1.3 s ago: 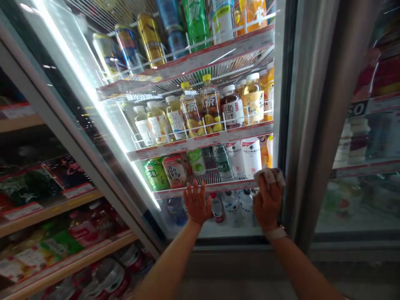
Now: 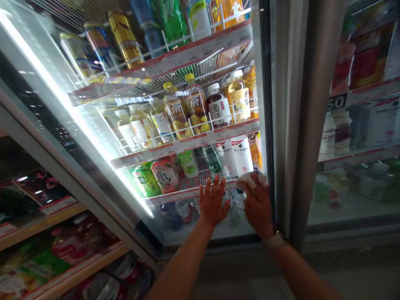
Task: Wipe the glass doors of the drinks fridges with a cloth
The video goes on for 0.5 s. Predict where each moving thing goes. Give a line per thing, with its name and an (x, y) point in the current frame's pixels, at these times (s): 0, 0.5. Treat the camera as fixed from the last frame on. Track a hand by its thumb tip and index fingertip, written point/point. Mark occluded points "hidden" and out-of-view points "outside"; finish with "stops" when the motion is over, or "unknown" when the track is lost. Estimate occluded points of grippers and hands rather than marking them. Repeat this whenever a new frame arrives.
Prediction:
white cleaning cloth: (251, 181) (239, 184)
right hand: (247, 196)/(241, 183) (232, 199)/(230, 185)

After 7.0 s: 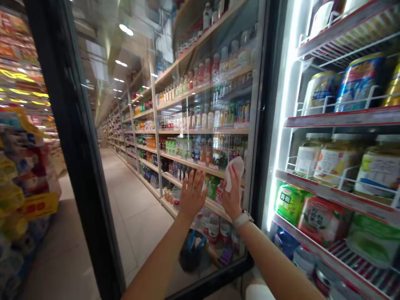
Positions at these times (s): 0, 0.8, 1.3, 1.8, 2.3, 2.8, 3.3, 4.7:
white cleaning cloth: (234, 172) (236, 188) (251, 196) (247, 197) (232, 203) (226, 207) (241, 202) (243, 207)
black-framed glass fridge door: (172, 137) (175, 142) (179, 154) stops
left hand: (206, 189)/(204, 174) (218, 199)/(219, 186) (217, 198)/(219, 185) (217, 205)/(218, 192) (217, 211)/(218, 197) (214, 212)/(217, 198) (217, 211)/(218, 197) (218, 212)/(219, 198)
right hand: (227, 184)/(230, 169) (225, 199)/(228, 185) (237, 202)/(246, 191) (236, 205)/(243, 192) (224, 213)/(226, 200) (215, 219)/(218, 204) (231, 211)/(234, 198) (237, 209)/(244, 197)

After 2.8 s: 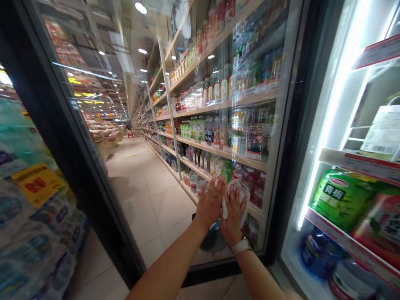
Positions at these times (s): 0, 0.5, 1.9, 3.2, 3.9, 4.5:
white cleaning cloth: (236, 195) (257, 191) (259, 196) (250, 195) (238, 198) (234, 200)
left hand: (221, 198)/(225, 183) (225, 198)/(226, 182) (226, 199)/(227, 183) (227, 204)/(229, 190) stops
right hand: (222, 207)/(225, 191) (243, 200)/(249, 185) (251, 198)/(262, 185) (241, 204)/(249, 190) (232, 210)/(234, 194) (227, 212)/(231, 196)

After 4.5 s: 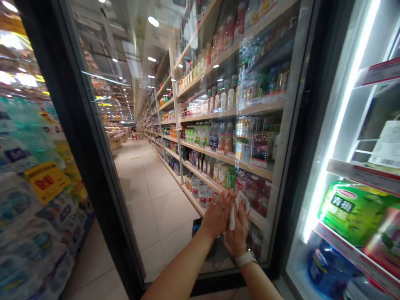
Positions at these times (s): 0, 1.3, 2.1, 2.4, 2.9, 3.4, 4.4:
white cleaning cloth: (239, 207) (274, 203) (266, 203) (247, 205) (265, 202) (239, 208) (238, 208)
right hand: (232, 218)/(236, 203) (261, 208)/(272, 196) (255, 210)/(264, 196) (236, 216)/(244, 202) (254, 212)/(261, 198) (229, 220)/(236, 206) (228, 222)/(232, 207)

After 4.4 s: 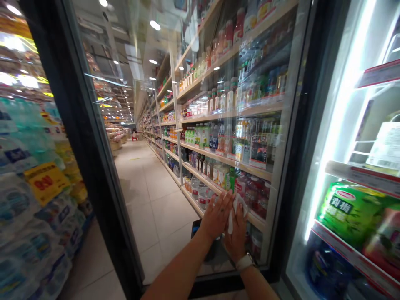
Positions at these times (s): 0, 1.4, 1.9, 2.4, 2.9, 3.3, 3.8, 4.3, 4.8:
white cleaning cloth: (238, 209) (273, 203) (242, 205) (260, 206) (254, 205) (257, 205) (255, 205) (242, 206) (271, 203)
right hand: (227, 223)/(231, 208) (260, 210)/(271, 197) (234, 217)/(236, 202) (246, 213)/(254, 199) (246, 218)/(249, 201) (243, 214)/(250, 200) (248, 219)/(249, 203) (233, 219)/(239, 204) (260, 211)/(268, 198)

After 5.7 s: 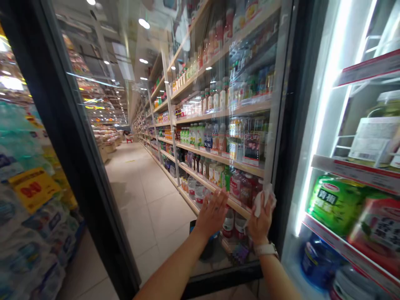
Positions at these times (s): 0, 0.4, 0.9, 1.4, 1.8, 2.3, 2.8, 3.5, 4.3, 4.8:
white cleaning cloth: (264, 200) (232, 205) (260, 202) (231, 207) (259, 201) (232, 206) (264, 201) (234, 205) (233, 205) (264, 197)
right hand: (253, 208)/(261, 194) (226, 216)/(230, 202) (250, 210)/(256, 196) (225, 218)/(228, 203) (248, 210)/(253, 196) (224, 218)/(228, 202) (252, 209)/(259, 194) (225, 216)/(228, 201) (223, 216)/(228, 201) (252, 205)/(259, 190)

